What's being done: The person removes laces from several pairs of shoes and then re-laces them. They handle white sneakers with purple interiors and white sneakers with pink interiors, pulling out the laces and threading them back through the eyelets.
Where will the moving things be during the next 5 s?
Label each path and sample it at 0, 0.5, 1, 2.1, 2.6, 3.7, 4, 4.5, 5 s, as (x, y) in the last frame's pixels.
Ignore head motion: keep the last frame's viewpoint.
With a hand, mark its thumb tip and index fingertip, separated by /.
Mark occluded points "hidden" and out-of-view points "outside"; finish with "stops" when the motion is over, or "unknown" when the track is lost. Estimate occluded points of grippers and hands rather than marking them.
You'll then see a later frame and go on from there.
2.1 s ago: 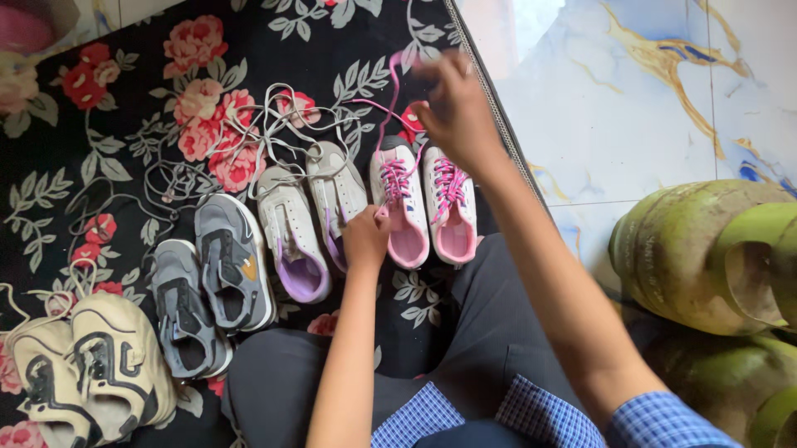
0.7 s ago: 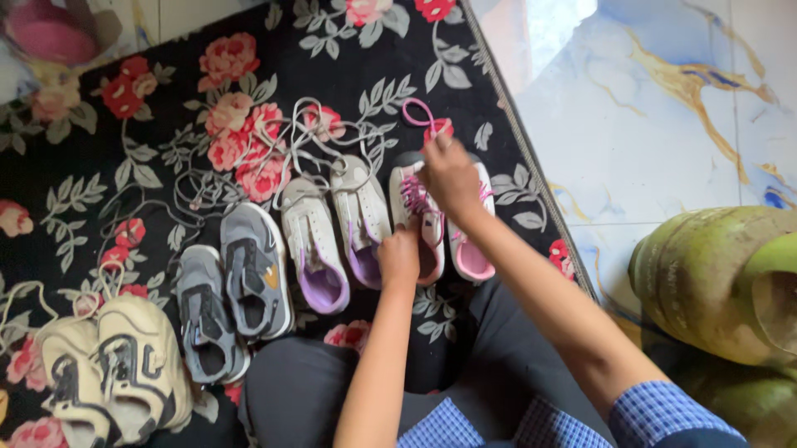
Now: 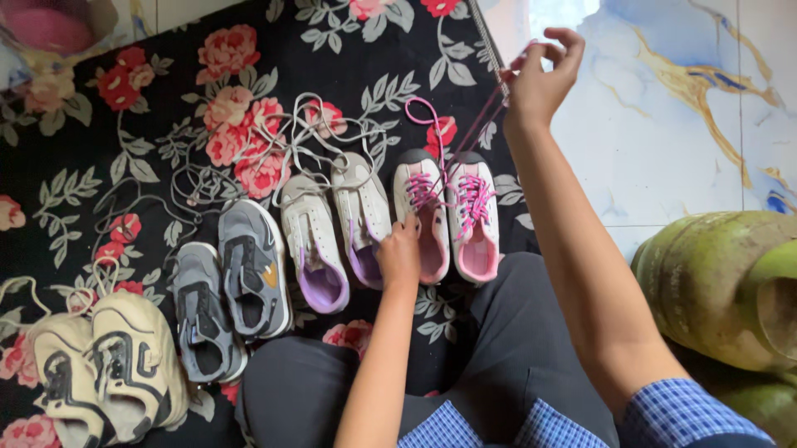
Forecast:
pink shoelace: (436, 174) (433, 178) (427, 172) (382, 210) (380, 191) (417, 186) (421, 183) (423, 180) (404, 183)
left hand: (410, 229)/(409, 222) (423, 240)/(417, 222) (415, 228)/(404, 213) (280, 229)/(292, 214) (417, 210)/(405, 188) (410, 185)/(408, 180) (437, 193)/(429, 184) (422, 169)/(412, 141) (377, 155)/(376, 144)
right hand: (532, 41)/(547, 31) (434, 198)/(421, 190) (456, 115)/(442, 101) (434, 209)/(436, 206) (426, 199)/(432, 188) (435, 197)/(433, 189) (440, 188)/(439, 170) (442, 175)/(443, 171) (447, 156)/(442, 145)

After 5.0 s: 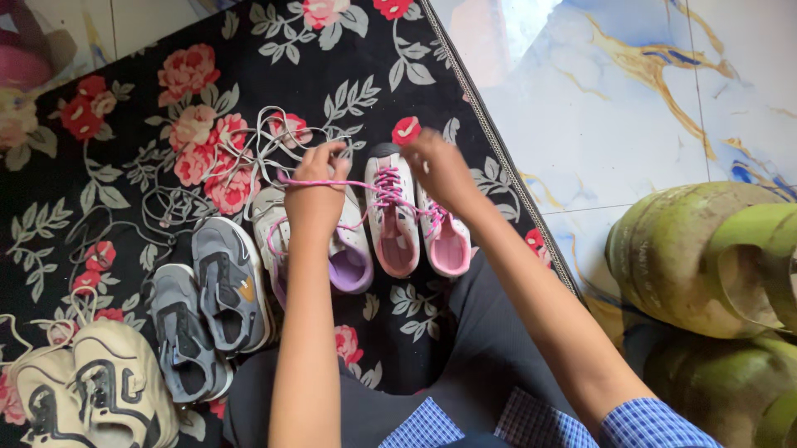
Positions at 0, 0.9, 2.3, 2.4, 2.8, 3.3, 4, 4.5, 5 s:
white sneaker with pink interior: (392, 210) (391, 216) (390, 217) (392, 228) stops
pink shoelace: (371, 192) (358, 223) (353, 208) (357, 208) (380, 200) (367, 195) (380, 198) stops
left hand: (341, 167)/(339, 155) (390, 228)/(371, 223) (378, 232)/(381, 229) (384, 234)/(381, 234) (390, 238)/(388, 239) (390, 240)/(389, 240) (385, 236)/(383, 234) (381, 239)/(387, 233) (391, 232)/(383, 227)
right hand: (409, 162)/(402, 152) (383, 212)/(382, 200) (377, 206)/(372, 208) (384, 212)/(387, 214) (387, 94)/(389, 90) (369, 212)/(364, 208) (403, 204)/(397, 199) (402, 214)/(405, 210) (411, 212)/(411, 184)

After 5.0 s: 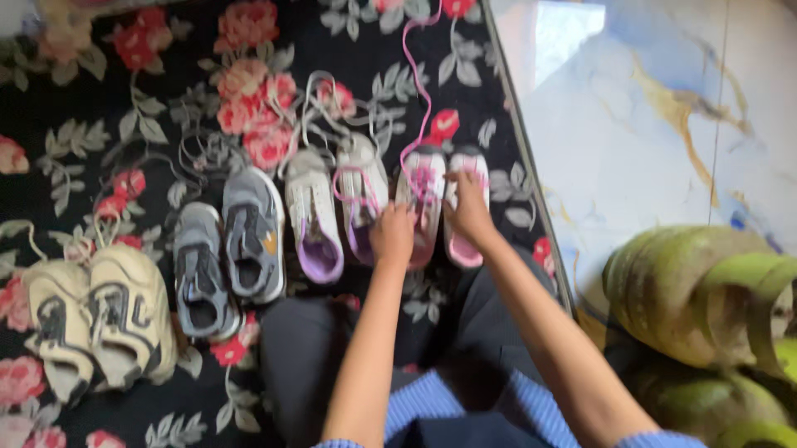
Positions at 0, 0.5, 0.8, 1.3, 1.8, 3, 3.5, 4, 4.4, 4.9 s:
pink shoelace: (417, 178) (416, 187) (415, 194) (423, 183) (422, 186) (426, 182) (411, 178) (429, 170) stops
left hand: (414, 215)/(406, 209) (428, 231)/(421, 234) (427, 240)/(417, 243) (427, 232)/(415, 235) (424, 236)/(418, 241) (422, 213)/(422, 195) (405, 214)/(392, 200) (413, 201)/(402, 189) (417, 197)/(407, 187) (393, 203)/(394, 194)
right hand: (438, 198)/(444, 172) (428, 188)/(432, 186) (450, 183)/(452, 163) (460, 155)/(464, 150) (425, 204)/(426, 201) (448, 197)/(446, 200) (427, 205)/(429, 202) (491, 162)/(493, 163) (432, 184)/(430, 173) (438, 208)/(439, 192)

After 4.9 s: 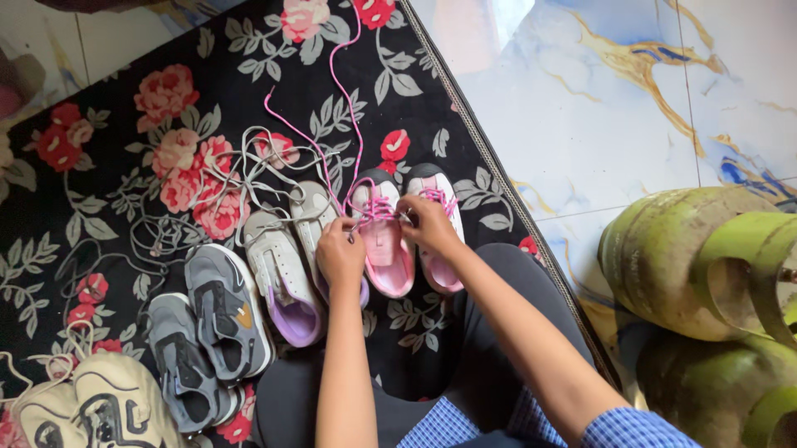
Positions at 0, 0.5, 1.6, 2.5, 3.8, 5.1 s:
pink shoelace: (364, 203) (363, 196) (388, 175) (384, 171) (367, 199) (379, 212)
left hand: (352, 229)/(351, 220) (369, 226)/(369, 217) (386, 238)/(362, 216) (369, 238)/(368, 236) (376, 250)/(366, 228) (380, 246)/(360, 223)
right hand: (400, 223)/(397, 206) (385, 205)/(389, 200) (378, 217)/(378, 209) (368, 218)/(367, 216) (378, 72)/(373, 64) (383, 303)/(379, 291)

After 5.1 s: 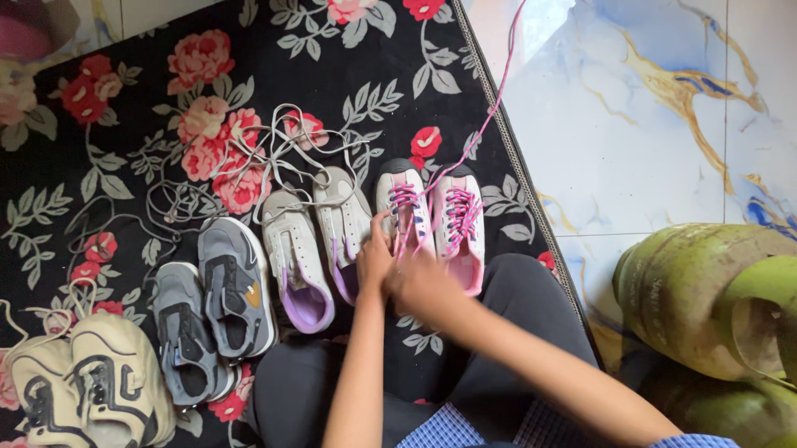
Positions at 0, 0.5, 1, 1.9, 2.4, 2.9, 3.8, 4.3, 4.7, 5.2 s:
pink shoelace: (410, 202) (405, 198) (399, 195) (406, 194) (407, 190) (407, 192) (390, 198) (397, 196) (400, 198) (406, 192)
left hand: (404, 236)/(386, 210) (316, 199)/(328, 202) (377, 225)/(376, 227) (434, 234)/(411, 211) (433, 236)/(408, 213) (432, 235)/(408, 211) (432, 233)/(395, 209) (434, 238)/(409, 211) (415, 230)/(415, 224) (407, 213)/(401, 194)
right hand: (403, 294)/(399, 282) (426, 204)/(427, 197) (415, 206)/(421, 201) (413, 182)/(421, 175) (420, 173)/(424, 168) (430, 147)/(433, 146) (366, 186)/(348, 146) (405, 168)/(408, 161) (404, 174)/(403, 167) (418, 199)/(420, 197)

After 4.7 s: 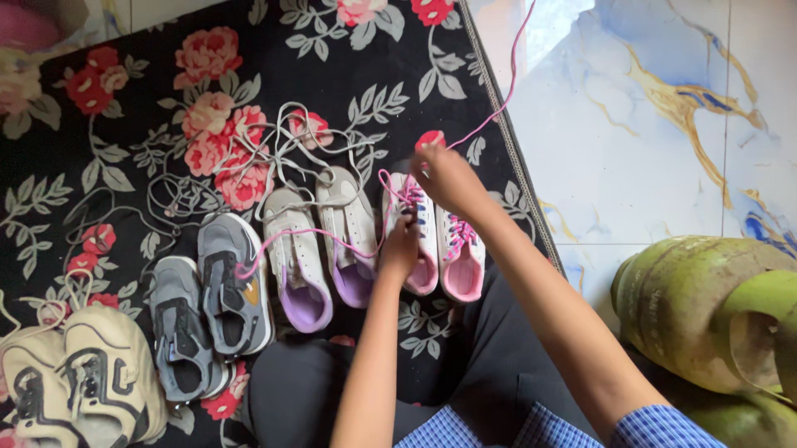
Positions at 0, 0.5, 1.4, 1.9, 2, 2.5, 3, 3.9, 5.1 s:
left hand: (415, 229)/(415, 223) (408, 212)/(403, 192) (281, 230)/(276, 242) (412, 216)/(407, 215) (410, 214)/(406, 215) (415, 217)/(408, 214) (418, 218)/(408, 214) (417, 217)/(410, 217) (424, 218)/(410, 219)
right hand: (408, 172)/(407, 165) (419, 198)/(421, 197) (503, 158)/(511, 135) (420, 200)/(421, 193) (419, 196)/(423, 193) (417, 200)/(419, 187) (439, 195)/(432, 182) (420, 182)/(421, 178) (449, 22)/(446, 25)

